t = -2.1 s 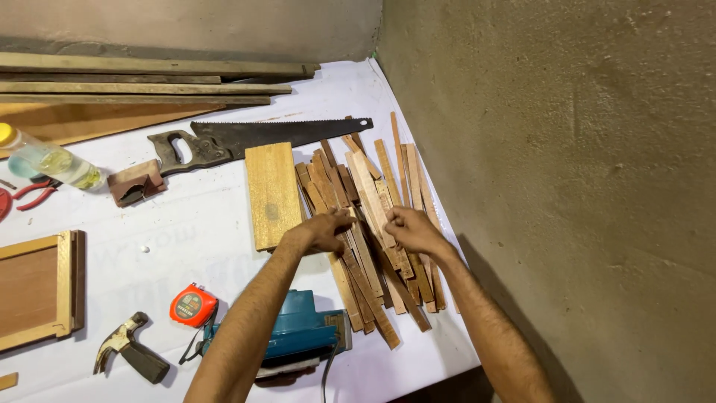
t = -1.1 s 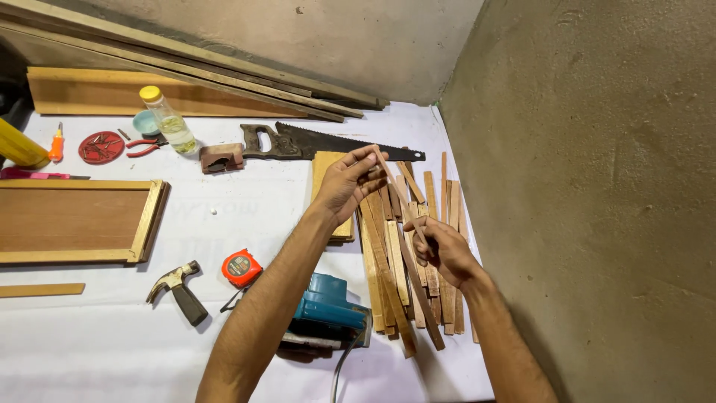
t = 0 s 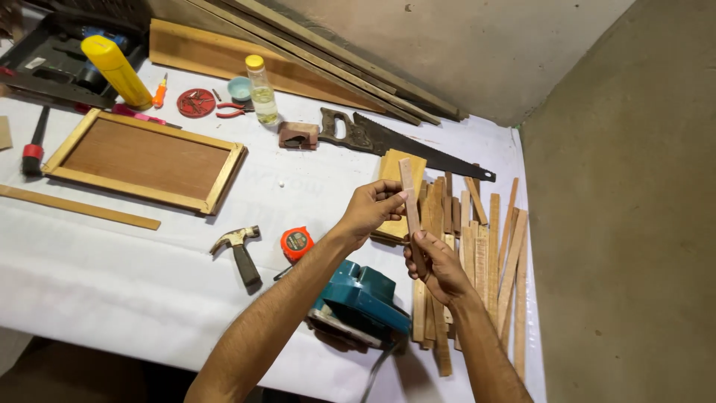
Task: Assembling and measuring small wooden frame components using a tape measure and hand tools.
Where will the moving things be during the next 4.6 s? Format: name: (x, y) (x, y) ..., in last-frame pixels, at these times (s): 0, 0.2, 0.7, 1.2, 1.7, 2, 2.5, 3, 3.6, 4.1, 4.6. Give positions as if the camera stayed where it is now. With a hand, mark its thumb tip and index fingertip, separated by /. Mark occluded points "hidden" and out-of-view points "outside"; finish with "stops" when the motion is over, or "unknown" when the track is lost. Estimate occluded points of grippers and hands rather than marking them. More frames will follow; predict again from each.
short flat wooden strip: (413, 217) (376, 200) (325, 189) (263, 190) (195, 153) (173, 133) (115, 131) (39, 139) (123, 160) (173, 178) (169, 170)
left hand: (404, 193)/(406, 189) (367, 184)/(373, 179) (311, 175)/(320, 170) (248, 174)/(259, 165) (179, 135)/(192, 134) (155, 113)/(172, 115) (101, 111)/(116, 112) (16, 121)/(38, 117) (117, 147)/(128, 142) (164, 167)/(165, 162) (156, 156)/(163, 151)
right hand: (420, 232)/(409, 241) (382, 215)/(371, 221) (332, 209)/(320, 210) (264, 210)/(254, 208) (192, 174)/(199, 170) (172, 148)/(177, 145) (110, 143)/(117, 149) (37, 154)/(51, 151) (109, 159)/(123, 157) (165, 176)/(182, 171) (162, 165)/(178, 160)

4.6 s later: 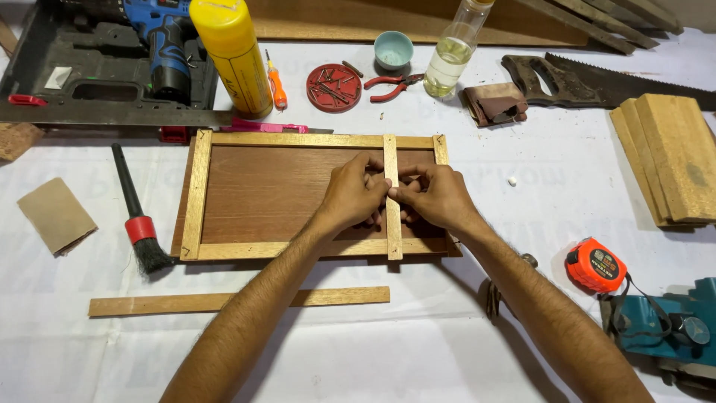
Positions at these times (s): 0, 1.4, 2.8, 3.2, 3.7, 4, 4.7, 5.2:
short flat wooden strip: (393, 197) (378, 196) stops
orange tape measure: (595, 266) (592, 281) (420, 127) (395, 116) (341, 139) (328, 151) stops
left hand: (388, 181)/(382, 169) (581, 283)/(580, 250) (442, 181)/(437, 105) (425, 130)/(401, 116) (360, 140)/(331, 138) (345, 151)/(311, 144) (351, 151)/(315, 141) (352, 151)/(318, 141)
right hand: (392, 192)/(398, 179) (610, 304)/(619, 256) (445, 171)/(460, 96) (440, 115)/(422, 112) (458, 135)/(460, 148) (441, 149)/(446, 163) (435, 153)/(442, 166) (434, 155)/(439, 165)

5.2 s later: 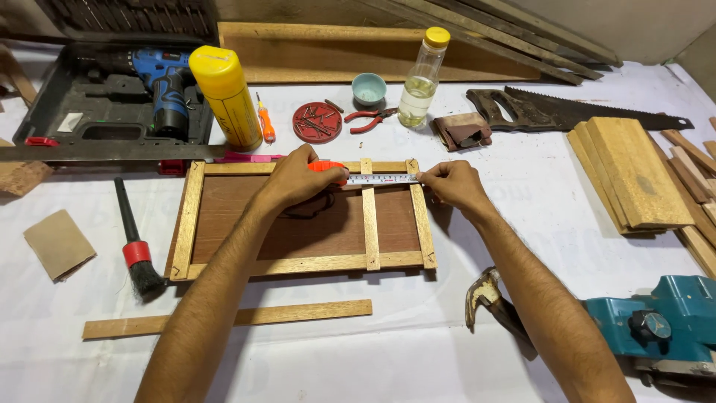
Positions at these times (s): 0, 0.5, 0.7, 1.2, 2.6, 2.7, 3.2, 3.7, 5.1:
orange tape measure: (326, 174) (350, 155) (420, 155) (526, 213) (520, 230) stops
left hand: (344, 175)/(314, 169) (374, 155)/(339, 151) (451, 162)/(408, 153) (523, 233)/(510, 183) (365, 258)/(355, 185) (365, 260)/(355, 186) (366, 260)/(354, 187) (364, 244)/(356, 184) (359, 210)/(362, 182)
right hand: (419, 176)/(424, 184) (455, 154)/(446, 165) (478, 151)/(454, 158) (525, 197)/(530, 198) (362, 195)/(371, 181) (363, 193)/(370, 180) (362, 195)/(369, 180) (363, 196)/(375, 175) (368, 196)/(373, 182)

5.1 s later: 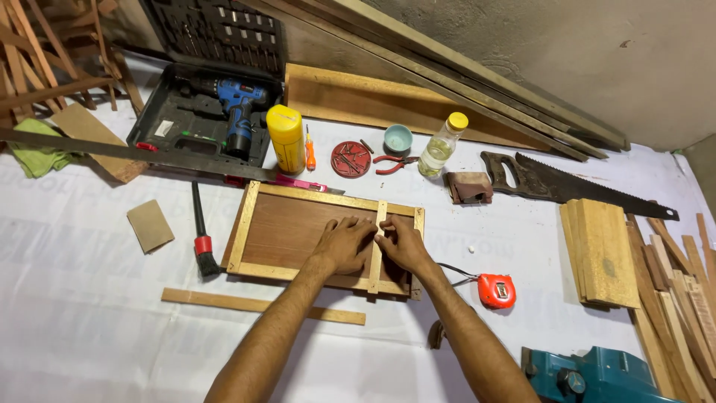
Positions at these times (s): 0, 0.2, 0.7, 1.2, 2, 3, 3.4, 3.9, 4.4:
short flat wooden strip: (378, 246) (379, 242) (360, 239) stops
claw hammer with black grip: (439, 335) (439, 335) (439, 335) (439, 335) (439, 335) (454, 352) (467, 310) (447, 203) (411, 185)
small metal nail: hidden hidden hidden hidden (356, 158) (433, 271) (358, 213) (355, 178) (363, 184)
left hand: (367, 249)/(374, 228) (359, 248)/(374, 221) (333, 174)/(332, 167) (324, 159)/(327, 146) (350, 158)/(349, 149) (432, 274)/(434, 269) (358, 215)/(360, 210) (352, 183)/(351, 178) (362, 183)/(362, 183)
right hand: (376, 238)/(383, 227) (377, 231)/(385, 218) (365, 183)/(372, 180) (344, 163)/(344, 160) (364, 160)/(365, 167) (438, 365)/(456, 348) (441, 330)/(456, 326) (421, 209)/(427, 229) (400, 182)/(400, 193)

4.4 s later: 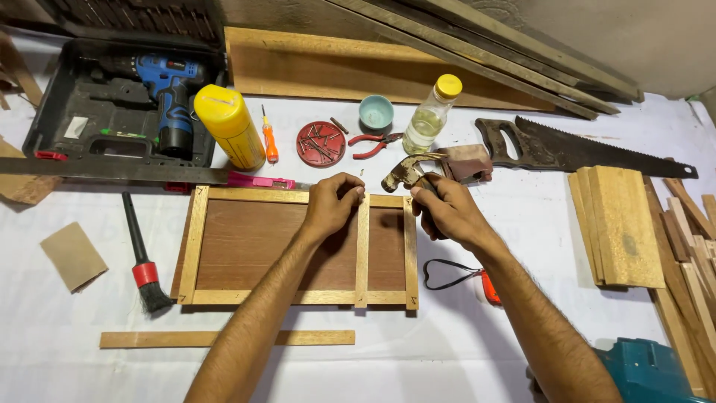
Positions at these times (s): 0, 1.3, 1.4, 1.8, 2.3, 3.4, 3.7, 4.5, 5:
claw hammer with black grip: (424, 186) (447, 210) (448, 222) (450, 225) (467, 245) stops
red-handled pliers: (376, 142) (376, 142) (376, 142) (376, 142) (375, 154) (427, 250) (295, 285) (196, 299) (222, 315)
small metal nail: (362, 188) (350, 184) (352, 181) (347, 174) (341, 163) (285, 230) (205, 273) (117, 287) (154, 294)
left hand: (361, 188)/(361, 187) (349, 182)/(352, 182) (349, 181)/(352, 181) (345, 172)/(347, 171) (338, 160)/(340, 157) (279, 232)/(282, 226) (194, 279)/(210, 269) (104, 291)/(121, 280) (141, 296)/(156, 287)
right hand: (416, 190)/(415, 201) (442, 216)/(450, 210) (443, 229)/(454, 219) (436, 227)/(451, 211) (366, 158)/(381, 182) (427, 277)/(414, 259) (308, 301)/(292, 309) (203, 322)/(199, 315) (229, 335)/(231, 339)

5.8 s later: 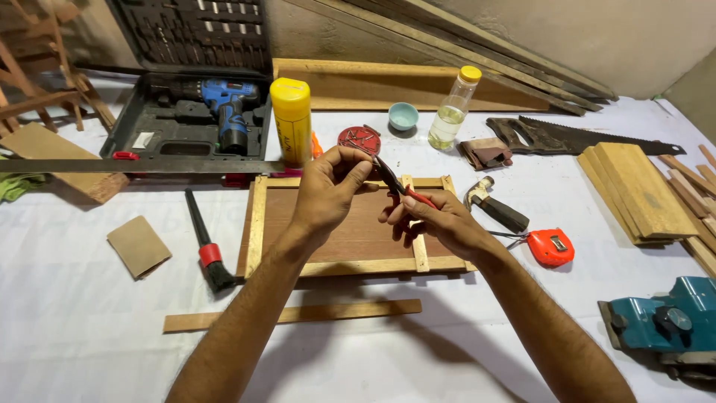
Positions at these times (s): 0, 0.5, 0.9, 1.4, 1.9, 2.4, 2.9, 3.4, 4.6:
red-handled pliers: (399, 189) (462, 194) (457, 195) (443, 195) (427, 184) (417, 175) (423, 173) (420, 177) (416, 164)
small metal nail: (374, 163) (444, 178) (439, 180) (423, 178) (412, 171) (400, 163) (399, 155) (403, 161) (376, 161)
left hand: (368, 163)/(373, 162) (439, 176)/(440, 177) (433, 177)/(434, 178) (417, 176)/(419, 176) (398, 178)/(402, 171) (396, 167)/(395, 169) (399, 164)/(397, 169) (405, 167)/(403, 173) (374, 167)/(377, 172)
right hand: (409, 199)/(393, 217) (478, 193)/(455, 226) (467, 200)/(450, 229) (450, 204)/(436, 227) (429, 193)/(431, 217) (419, 185)/(418, 210) (423, 185)/(411, 189) (417, 190)/(409, 205) (421, 172)/(403, 183)

